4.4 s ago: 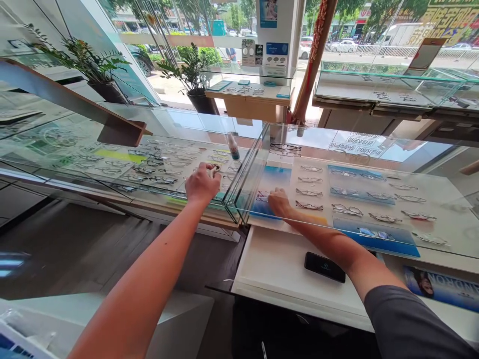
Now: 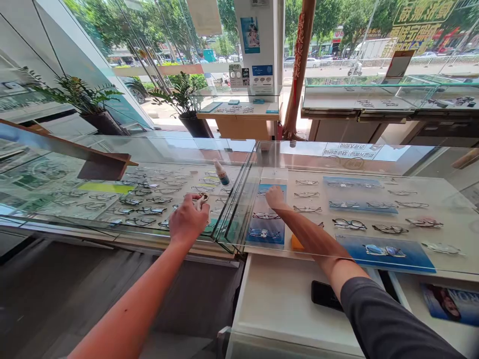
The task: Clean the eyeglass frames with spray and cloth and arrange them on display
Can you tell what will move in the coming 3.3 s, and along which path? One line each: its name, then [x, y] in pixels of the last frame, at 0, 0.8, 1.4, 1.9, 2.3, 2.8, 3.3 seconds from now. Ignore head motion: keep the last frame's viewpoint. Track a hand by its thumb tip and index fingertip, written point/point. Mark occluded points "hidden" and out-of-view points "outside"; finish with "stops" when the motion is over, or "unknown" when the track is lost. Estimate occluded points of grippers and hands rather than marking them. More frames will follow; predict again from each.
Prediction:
beige cleaning cloth: [201, 199] [201, 200] [200, 199] [202, 198] [201, 201] [195, 215] [195, 215]
white drawer with black case: [299, 302] [299, 302] [299, 302] [299, 302] [299, 302] [299, 302] [315, 294]
white drawer with blue leaflet: [442, 309] [442, 309] [442, 309] [442, 309] [442, 309] outside outside
right hand: [264, 200]/[265, 194] [266, 205]/[266, 204] [264, 207]/[265, 201] [283, 347]/[284, 322] outside outside outside

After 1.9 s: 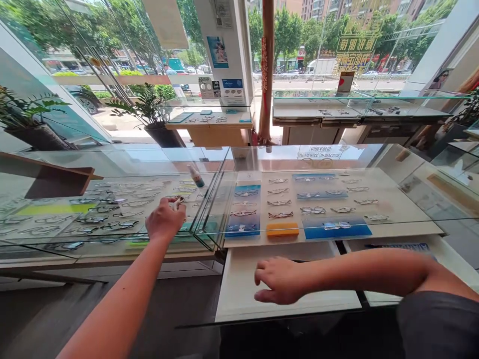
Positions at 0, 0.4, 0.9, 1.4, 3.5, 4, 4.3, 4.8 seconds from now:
beige cleaning cloth: [178, 201] [177, 203] [172, 217] stops
small spray bottle: [196, 177] [196, 177] [196, 177] [196, 177] [196, 177] [191, 178] [191, 177] [162, 175]
white drawer with black case: [284, 281] [284, 281] [284, 281] [283, 268] hidden hidden hidden hidden
white drawer with blue leaflet: [408, 254] [408, 254] [425, 263] [419, 255] hidden hidden hidden hidden
right hand: [254, 302]/[257, 288] [380, 295]/[377, 271] [438, 291]/[445, 289] [419, 265]/[418, 259] unknown

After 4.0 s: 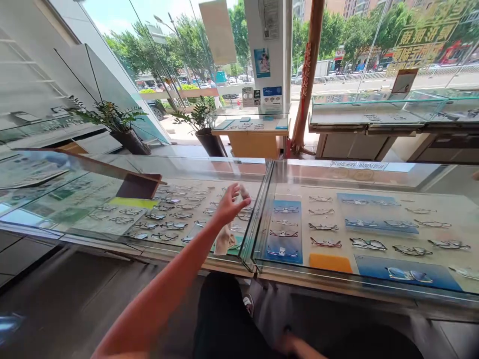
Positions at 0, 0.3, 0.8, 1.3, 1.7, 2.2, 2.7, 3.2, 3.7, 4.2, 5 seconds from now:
beige cleaning cloth: [224, 239] [224, 239] [224, 239] [224, 239] [226, 226] [290, 200] [289, 199] [289, 198] [288, 198] [288, 198] [300, 196]
small spray bottle: [244, 193] [244, 192] [218, 187] [166, 196] stops
black-rimmed eyeglasses: hidden hidden hidden hidden [231, 247] [231, 247] [231, 247] [231, 247] [231, 247] [242, 239] [227, 262]
empty white drawer: hidden hidden hidden hidden hidden [200, 269] [188, 281] [175, 299] stops
left hand: [250, 200]/[240, 187] [250, 199]/[248, 196] [223, 196]/[220, 192] [177, 202]/[164, 195] [217, 312]/[216, 315] [212, 271]/[212, 274] [207, 322]/[205, 320] [208, 302]/[197, 309] [230, 246]/[233, 246] [237, 240]/[244, 237] [222, 262]/[233, 253]

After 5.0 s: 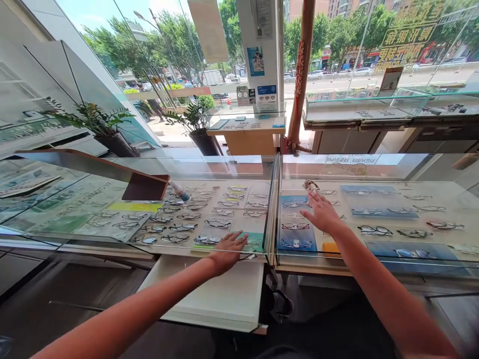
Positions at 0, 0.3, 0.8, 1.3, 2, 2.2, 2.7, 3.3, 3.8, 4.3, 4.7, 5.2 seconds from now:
beige cleaning cloth: [311, 187] [314, 189] [354, 187] [355, 186] [357, 187] [358, 186] [358, 186] [357, 186] [356, 185] [356, 186] [361, 190] [359, 189]
black-rimmed eyeglasses: [245, 254] [236, 295] [285, 234] [299, 214] [294, 216] stops
bunch of dark eyeglass frames: [256, 208] [256, 208] [256, 208] [256, 208] [256, 208] [256, 208] [256, 208] [260, 208] [253, 221] [230, 291] [268, 211] [299, 187]
left hand: [241, 255]/[250, 245] [224, 293]/[247, 275] [269, 226]/[281, 215] [294, 210]/[295, 204] [275, 323]/[276, 324] [250, 296]/[250, 298] [253, 217]/[255, 213] [254, 214]/[261, 206] [244, 226]/[257, 216] [193, 297]/[233, 284] [247, 215]/[269, 208] [290, 191]/[294, 188]
right hand: [300, 209]/[305, 193] [304, 209]/[310, 194] [345, 196]/[352, 192] [350, 195]/[354, 190] [349, 196]/[355, 190] [349, 195]/[356, 190] [349, 193]/[355, 190] [349, 193]/[354, 189] [348, 193]/[353, 189] [348, 193]/[353, 189] [357, 194]/[363, 195] [357, 192]/[361, 194]

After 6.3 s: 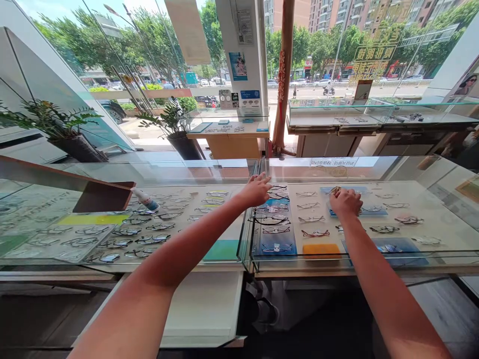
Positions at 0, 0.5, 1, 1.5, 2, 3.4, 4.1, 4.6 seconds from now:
thin light eyeglass frame: [239, 200] [239, 200] [239, 200] [239, 200] [239, 200] [221, 252] [232, 226] [274, 176]
left hand: [268, 195]/[273, 189] [273, 196]/[272, 197] [274, 200]/[274, 197] [223, 305]/[222, 304] [242, 226]/[241, 212] [222, 264]/[220, 261] [218, 248]/[231, 229] [267, 182]/[271, 178]

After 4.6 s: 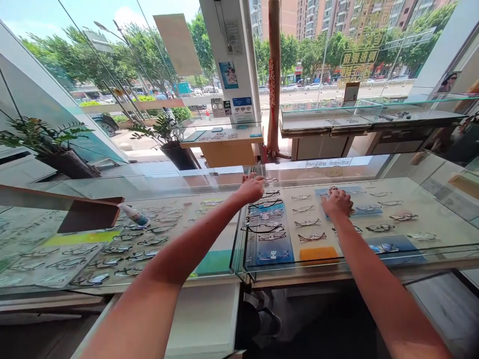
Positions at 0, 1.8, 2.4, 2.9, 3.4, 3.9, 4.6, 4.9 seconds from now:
beige cleaning cloth: [334, 191] [343, 206] [339, 201] [241, 201] [212, 211] stops
black-rimmed eyeglasses: [264, 228] [264, 228] [268, 228] [240, 164] [253, 182] [254, 177] [259, 177] [258, 171]
right hand: [324, 196]/[331, 194] [330, 198]/[330, 196] [332, 191]/[331, 188] [235, 185]/[241, 180] [250, 181]/[253, 183] [255, 176]/[253, 181] [261, 179]/[275, 161] [269, 181]/[270, 164]

